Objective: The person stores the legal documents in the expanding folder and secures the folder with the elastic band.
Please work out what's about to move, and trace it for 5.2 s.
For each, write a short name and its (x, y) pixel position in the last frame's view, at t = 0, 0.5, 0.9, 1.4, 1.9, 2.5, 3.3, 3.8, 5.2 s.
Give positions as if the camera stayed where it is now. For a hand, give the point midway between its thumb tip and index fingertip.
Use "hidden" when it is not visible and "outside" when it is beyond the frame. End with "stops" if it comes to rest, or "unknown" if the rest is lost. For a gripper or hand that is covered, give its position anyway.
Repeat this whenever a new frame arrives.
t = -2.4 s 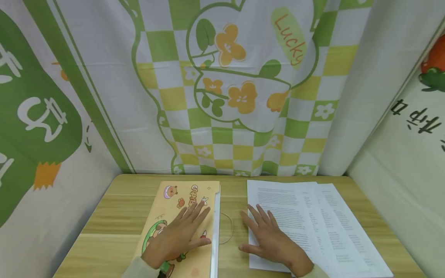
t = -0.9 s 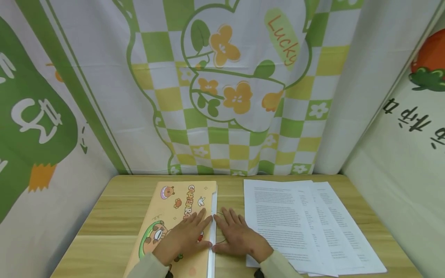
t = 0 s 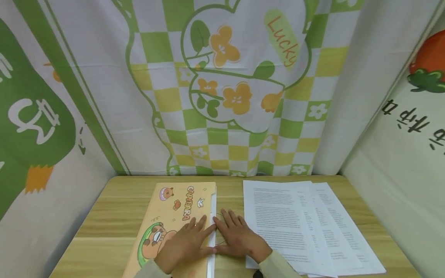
left hand: (219, 235) (219, 236) (218, 236) (215, 238) (214, 236) (213, 231) (208, 214) (206, 213) (197, 208)

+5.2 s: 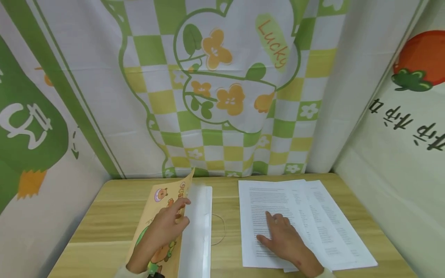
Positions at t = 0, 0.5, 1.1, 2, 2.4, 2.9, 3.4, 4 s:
white printed document: (271, 221) (271, 221) (271, 221) (274, 221) (275, 222) (276, 221) (275, 220) (261, 225)
right hand: (265, 223) (289, 225) (294, 229) (298, 224) (301, 222) (301, 220) (299, 218) (287, 219)

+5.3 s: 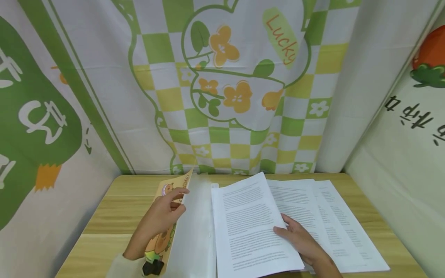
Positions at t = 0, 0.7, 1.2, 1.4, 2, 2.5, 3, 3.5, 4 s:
white printed document: (251, 226) (253, 223) (249, 223) (249, 223) (253, 221) (254, 223) (254, 224) (248, 225) (236, 220)
right hand: (275, 219) (276, 217) (273, 216) (273, 215) (277, 213) (276, 213) (276, 210) (269, 212) (262, 209)

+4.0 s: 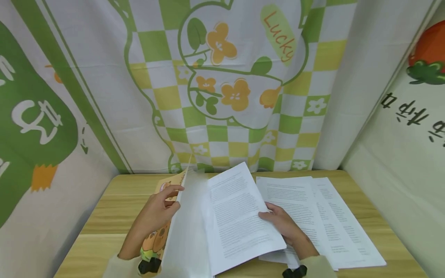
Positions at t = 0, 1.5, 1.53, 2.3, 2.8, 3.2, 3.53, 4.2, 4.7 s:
white printed document: (235, 218) (217, 222) (216, 222) (213, 220) (206, 225) (202, 225) (198, 226) (195, 226) (193, 225)
right hand: (260, 207) (242, 213) (243, 213) (239, 214) (230, 215) (225, 218) (222, 218) (219, 220) (216, 221)

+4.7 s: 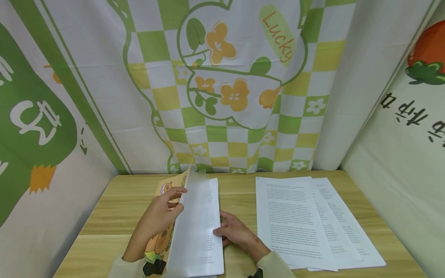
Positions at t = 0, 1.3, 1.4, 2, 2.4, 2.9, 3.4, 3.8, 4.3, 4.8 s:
right hand: (216, 221) (208, 227) (207, 227) (205, 226) (213, 227) (243, 219) (299, 216) (304, 221) (305, 221) (307, 219)

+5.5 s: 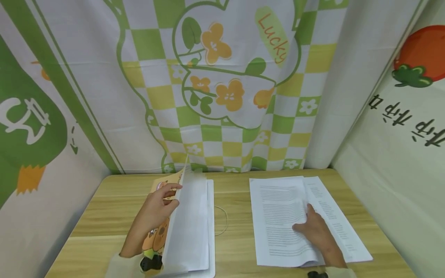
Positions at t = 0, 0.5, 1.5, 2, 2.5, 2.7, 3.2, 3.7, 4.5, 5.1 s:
white printed document: (282, 219) (281, 219) (280, 216) (267, 215) (251, 221) (248, 221) (246, 220) (237, 216) (231, 208) (224, 212)
right hand: (304, 213) (303, 210) (305, 208) (292, 206) (275, 207) (270, 207) (267, 205) (259, 200) (253, 195) (247, 198)

